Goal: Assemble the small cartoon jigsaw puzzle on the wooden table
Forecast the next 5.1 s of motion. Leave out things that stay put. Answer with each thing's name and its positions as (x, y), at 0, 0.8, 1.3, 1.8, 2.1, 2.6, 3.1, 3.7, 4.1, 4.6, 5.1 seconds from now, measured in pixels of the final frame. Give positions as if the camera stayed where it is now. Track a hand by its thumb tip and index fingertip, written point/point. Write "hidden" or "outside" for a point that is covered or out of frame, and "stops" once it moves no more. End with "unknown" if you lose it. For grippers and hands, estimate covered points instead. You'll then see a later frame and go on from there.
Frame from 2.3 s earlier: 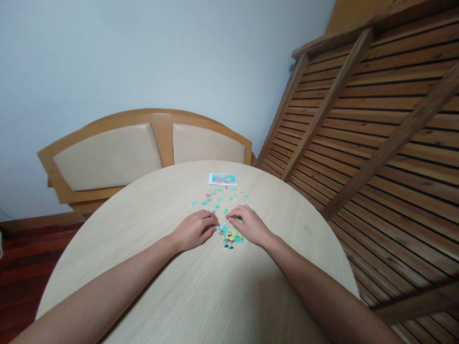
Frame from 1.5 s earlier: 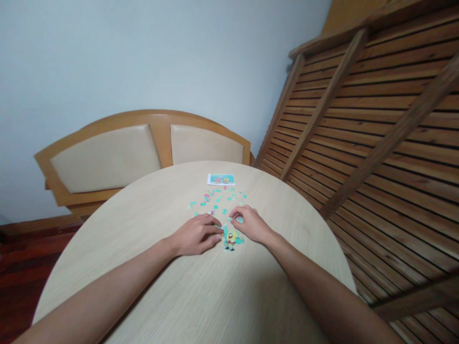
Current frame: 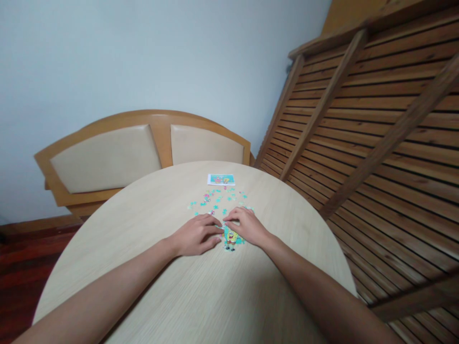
turquoise and white puzzle piece: hidden hidden hidden (251, 209) (250, 210) (250, 209) (230, 216) (225, 219) stops
right hand: (225, 223)/(223, 223) (226, 231)/(225, 228) (246, 213)/(240, 213) (252, 210)/(247, 208) (251, 211)/(249, 209) (251, 210)/(248, 209) (230, 216)/(229, 216) (228, 219)/(222, 219) stops

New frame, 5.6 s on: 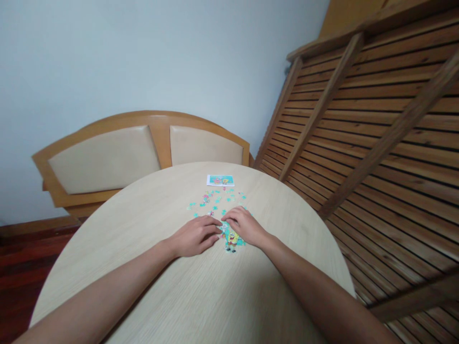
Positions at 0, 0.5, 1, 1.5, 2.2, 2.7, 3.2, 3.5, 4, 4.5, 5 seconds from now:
pale patterned puzzle piece: hidden hidden hidden hidden (202, 216) (205, 228) (214, 237) (217, 238) (218, 241) stops
left hand: (218, 238)/(223, 237) (218, 238)/(223, 237) (210, 220)/(211, 205) (208, 217)/(207, 206) (203, 217)/(208, 214) (204, 229)/(208, 225) (216, 240)/(219, 238) (220, 242)/(222, 237) (221, 239)/(226, 240) (224, 242)/(228, 243) (223, 243)/(223, 244)
right hand: (226, 220)/(221, 222) (227, 225)/(222, 224) (224, 229)/(221, 223) (225, 229)/(222, 223) (228, 252)/(221, 221) stops

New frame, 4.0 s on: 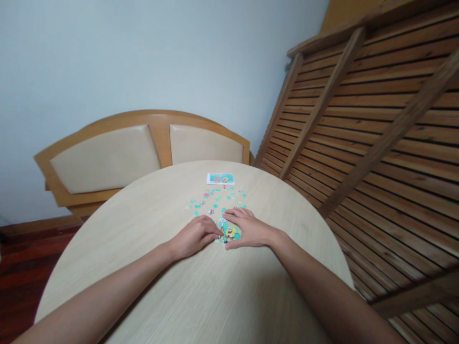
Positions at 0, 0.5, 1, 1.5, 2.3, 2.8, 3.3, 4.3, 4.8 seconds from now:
pink and turquoise puzzle piece: hidden hidden hidden hidden (202, 215) (206, 227) (207, 229) (216, 232) (217, 233)
left hand: (221, 236)/(225, 237) (223, 239)/(228, 240) (223, 240)/(223, 241) (202, 218)/(204, 218) (204, 218)/(207, 212) (206, 228)/(209, 230) (206, 231)/(211, 227) (219, 234)/(220, 233) (217, 236)/(220, 237)

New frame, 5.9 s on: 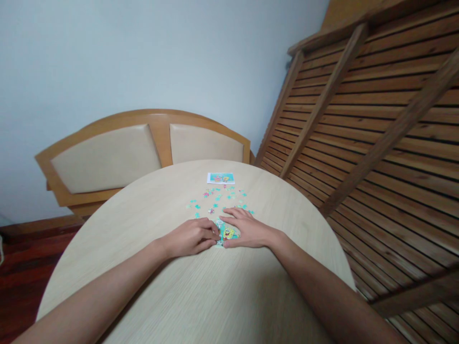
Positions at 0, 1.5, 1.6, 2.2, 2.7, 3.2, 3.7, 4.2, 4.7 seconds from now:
left hand: (215, 242)/(220, 245) (217, 253)/(224, 242) (217, 254)/(224, 243) (217, 252)/(223, 243) (216, 250)/(220, 243) stops
right hand: (224, 249)/(219, 219) (224, 236)/(221, 217) (225, 231)/(222, 214) (227, 225)/(221, 213) (229, 222)/(229, 212) (238, 226)/(229, 224) (236, 225)/(232, 222) (236, 229)/(235, 224) (234, 227)/(233, 229)

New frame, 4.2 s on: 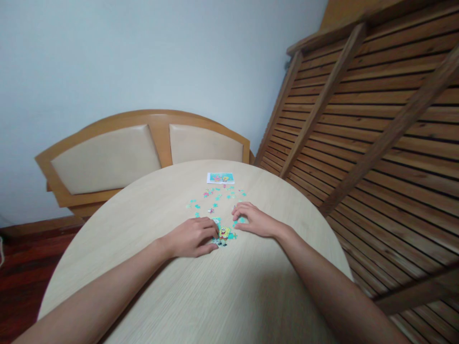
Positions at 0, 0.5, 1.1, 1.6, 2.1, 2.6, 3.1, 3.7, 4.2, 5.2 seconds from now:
pink and white puzzle piece: (211, 210) (211, 210) (211, 210) (211, 210) (211, 210) (211, 210) (211, 210) hidden hidden (201, 208)
left hand: (217, 247)/(217, 242) (216, 246)/(218, 242) (217, 247)/(219, 242) (217, 247)/(218, 242) (215, 247)/(218, 243) (215, 248)/(222, 240) (217, 252)/(229, 242) (214, 230)/(218, 216) (210, 221)/(209, 209) (202, 211)/(203, 204)
right hand: (235, 228)/(235, 223) (233, 226)/(232, 228) (232, 226)/(231, 229) (231, 229)/(231, 230) (249, 216)/(248, 216) (239, 224)/(236, 216) (245, 217)/(243, 215) (241, 217)/(237, 207) (234, 223)/(228, 214) (241, 215)/(235, 217)

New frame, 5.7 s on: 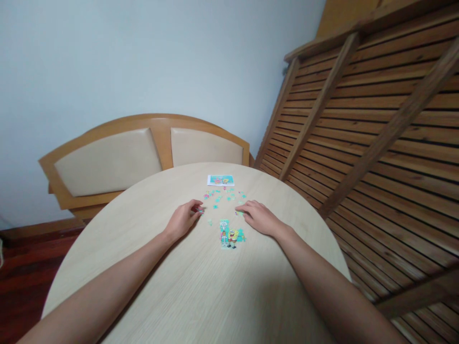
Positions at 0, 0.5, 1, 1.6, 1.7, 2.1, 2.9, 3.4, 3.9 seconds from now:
pink and white puzzle piece: (202, 210) (213, 226) (218, 232) stops
left hand: (202, 212)/(202, 206) (215, 223)/(212, 212) (219, 229)/(219, 220) (219, 228)/(223, 222) (218, 231)/(221, 223) (219, 234)/(220, 233) (217, 236)/(222, 237) (211, 229)/(215, 228) (203, 212)/(204, 206)
right hand: (246, 214)/(235, 211) (227, 236)/(222, 224) (227, 238)/(221, 224) (227, 238)/(221, 224) (227, 238)/(221, 224) (227, 238)/(222, 224) (237, 217)/(228, 204) (238, 217)/(235, 211) (239, 217)/(237, 214)

